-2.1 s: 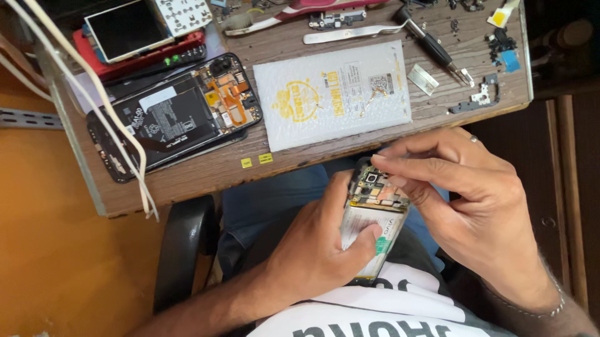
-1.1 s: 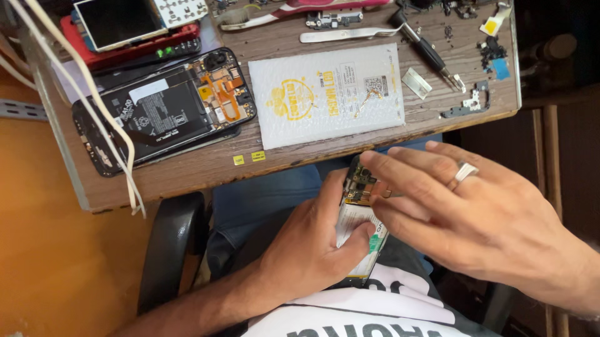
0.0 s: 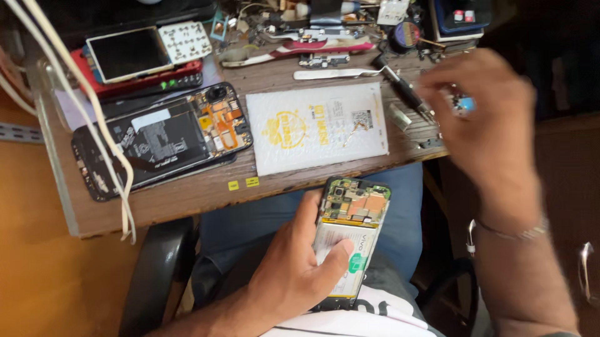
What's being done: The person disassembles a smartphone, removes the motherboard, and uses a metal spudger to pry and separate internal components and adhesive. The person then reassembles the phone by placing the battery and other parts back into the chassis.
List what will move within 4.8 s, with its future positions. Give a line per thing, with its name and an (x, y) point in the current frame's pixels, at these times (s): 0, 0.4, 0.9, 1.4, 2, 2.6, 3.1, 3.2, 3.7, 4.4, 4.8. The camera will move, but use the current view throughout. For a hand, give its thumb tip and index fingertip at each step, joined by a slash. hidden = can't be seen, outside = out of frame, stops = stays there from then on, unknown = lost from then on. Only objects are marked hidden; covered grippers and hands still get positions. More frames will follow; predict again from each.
opened Vivo smartphone with silver battery: (349, 243) (347, 239) (331, 214) (325, 202) (325, 205) (325, 207) (327, 207) (328, 209) (334, 215) (338, 229) (333, 220)
green motherboard with copper shield: (356, 202) (352, 196) (333, 166) (324, 156) (324, 160) (327, 162) (327, 163) (329, 165) (337, 169) (336, 186) (332, 180)
curved metal tweezers: (336, 73) (326, 67) (469, 78) (408, 211) (408, 208) (398, 213) (384, 231) (389, 231) (432, 204) (387, 176) (396, 183)
left hand: (348, 244)/(338, 197) (345, 241)/(334, 195) (326, 199)/(314, 161) (307, 179)/(309, 159) (306, 182)/(308, 159) (299, 185)/(305, 160) (298, 186)/(307, 157) (301, 187)/(303, 152) (308, 193)/(315, 158) (325, 213)/(327, 185) (327, 210)/(319, 172)
right hand: (410, 84)/(417, 78) (353, 65)/(344, 54) (436, 97)/(451, 77) (379, 190)/(383, 180) (380, 189)/(381, 182) (363, 202)/(372, 184) (352, 209)/(361, 195) (358, 207)/(364, 194) (413, 195)/(400, 177) (344, 180)/(352, 165) (361, 175)/(363, 170)

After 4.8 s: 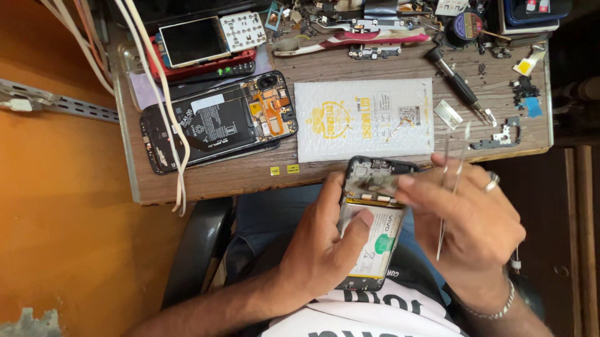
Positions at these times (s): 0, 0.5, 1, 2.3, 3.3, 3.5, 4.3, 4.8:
opened Vivo smartphone with silver battery: (373, 225) (364, 218) (363, 223) (362, 221) (363, 231) (362, 225) stops
green motherboard with copper shield: (377, 184) (395, 161) (377, 174) (374, 172) (372, 176) (370, 174) (369, 176) (372, 179)
curved metal tweezers: (448, 195) (466, 161) (441, 150) (442, 243) (445, 232) (488, 234) (462, 229) (477, 181)
left hand: (368, 214)/(364, 175) (361, 208)/(357, 168) (358, 185)/(358, 169) (350, 178)/(354, 179) (348, 181)/(361, 176) (348, 177)/(358, 180) (350, 182)/(347, 175) (351, 184)/(351, 170)
right hand: (408, 183)/(411, 178) (415, 159)/(431, 141) (415, 163)/(407, 145) (428, 230)/(431, 214) (439, 229)/(433, 216) (479, 233)/(479, 206) (388, 219)/(396, 209) (401, 185)/(430, 162)

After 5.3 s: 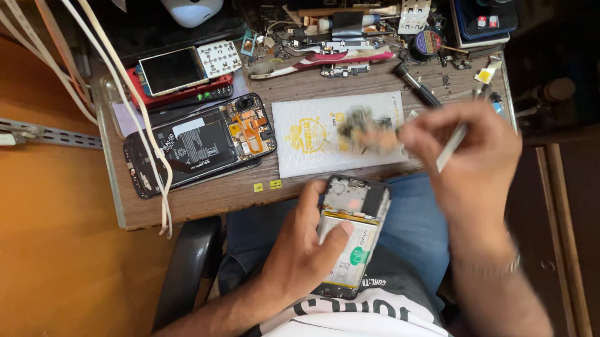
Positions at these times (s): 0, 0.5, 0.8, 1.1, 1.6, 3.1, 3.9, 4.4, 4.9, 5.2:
opened Vivo smartphone with silver battery: (351, 236) (357, 242) (348, 253) (345, 256) (351, 272) (376, 294) (369, 292) stops
green motherboard with copper shield: (367, 131) (343, 106) (343, 106) (343, 106) (343, 106) hidden hidden hidden hidden hidden
curved metal tweezers: (454, 142) (467, 62) (364, 117) (321, 123) (316, 117) hidden hidden hidden hidden hidden
thin flat metal pry blade: (416, 127) (416, 127) (416, 127) (416, 127) (416, 127) (399, 279) (383, 281) (379, 285) stops
left hand: (349, 224)/(339, 188) (350, 246)/(348, 202) (348, 257)/(347, 204) (347, 257)/(350, 211) (356, 274)/(360, 227) (359, 303)/(349, 298) (369, 308)/(349, 300) stops
right hand: (399, 132)/(423, 123) (417, 92)/(407, 72) (382, 139)/(359, 138) (355, 135)/(351, 133) (488, 135)/(498, 131) (417, 285)/(416, 271) (393, 297)/(391, 276) (400, 300)/(389, 283) (400, 290)/(389, 277) (398, 292)/(392, 277)

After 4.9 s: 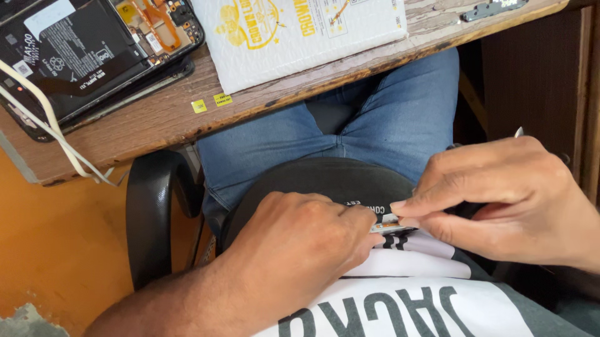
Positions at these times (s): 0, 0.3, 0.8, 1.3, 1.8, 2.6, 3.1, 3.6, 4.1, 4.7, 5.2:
thin flat metal pry blade: (391, 218) (392, 224) (385, 225) (378, 228) (380, 225) (380, 221) (397, 226) (394, 227) (392, 230) (395, 225) (385, 227)
right hand: (419, 220)/(406, 207) (418, 225)/(410, 209) (412, 235)/(403, 217) (404, 244)/(389, 227) (413, 228)/(388, 223) (413, 223)/(394, 212) (428, 232)/(416, 218) (419, 231)/(411, 218) (421, 234)/(399, 224) (421, 230)/(404, 215) (417, 232)/(405, 217)

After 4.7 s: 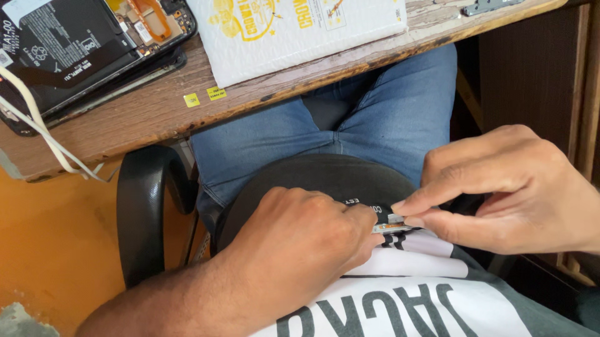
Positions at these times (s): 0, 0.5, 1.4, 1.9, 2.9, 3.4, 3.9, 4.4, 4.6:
opened Vivo smartphone with silver battery: (379, 228) (376, 226) (383, 212) (389, 215) (388, 212) (337, 219) (387, 274) (391, 200) (365, 175)
thin flat metal pry blade: (396, 218) (387, 220) (395, 245) (389, 240) (384, 241) (398, 202) (427, 201) (562, 187) (489, 189)
left hand: (377, 245)/(347, 240) (375, 244)/(347, 237) (361, 243)/(359, 217) (364, 255)/(362, 216) (356, 251)/(362, 207) (330, 225)/(311, 156) (388, 336)/(382, 259) (443, 271)/(407, 144) (422, 236)/(362, 107)
right hand: (422, 223)/(405, 208) (418, 224)/(405, 210) (433, 288)/(411, 258) (426, 290)/(402, 255) (406, 281)/(389, 257) (414, 197)/(423, 185) (441, 202)/(462, 180) (519, 214)/(525, 192) (487, 172)/(500, 146)

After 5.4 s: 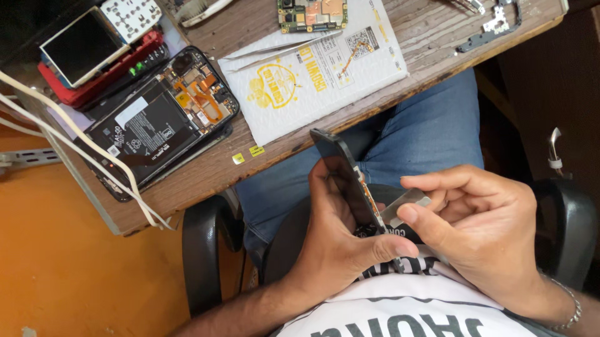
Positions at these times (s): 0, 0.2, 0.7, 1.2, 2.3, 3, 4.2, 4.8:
opened Vivo smartphone with silver battery: (356, 192) (354, 191) (349, 193) (341, 197) (345, 192) stops
left hand: (404, 250)/(348, 162) (409, 247)/(342, 160) (413, 238)/(334, 163) (407, 235)/(317, 166) (409, 240)/(323, 162) (415, 234)/(329, 160) (410, 234)/(322, 160) (408, 229)/(319, 162)
right hand: (410, 212)/(412, 183) (412, 214)/(414, 184) (407, 216)/(411, 184) (405, 217)/(407, 194) (404, 211)/(406, 190) (408, 215)/(404, 193) (403, 219)/(416, 195) (410, 215)/(422, 192)

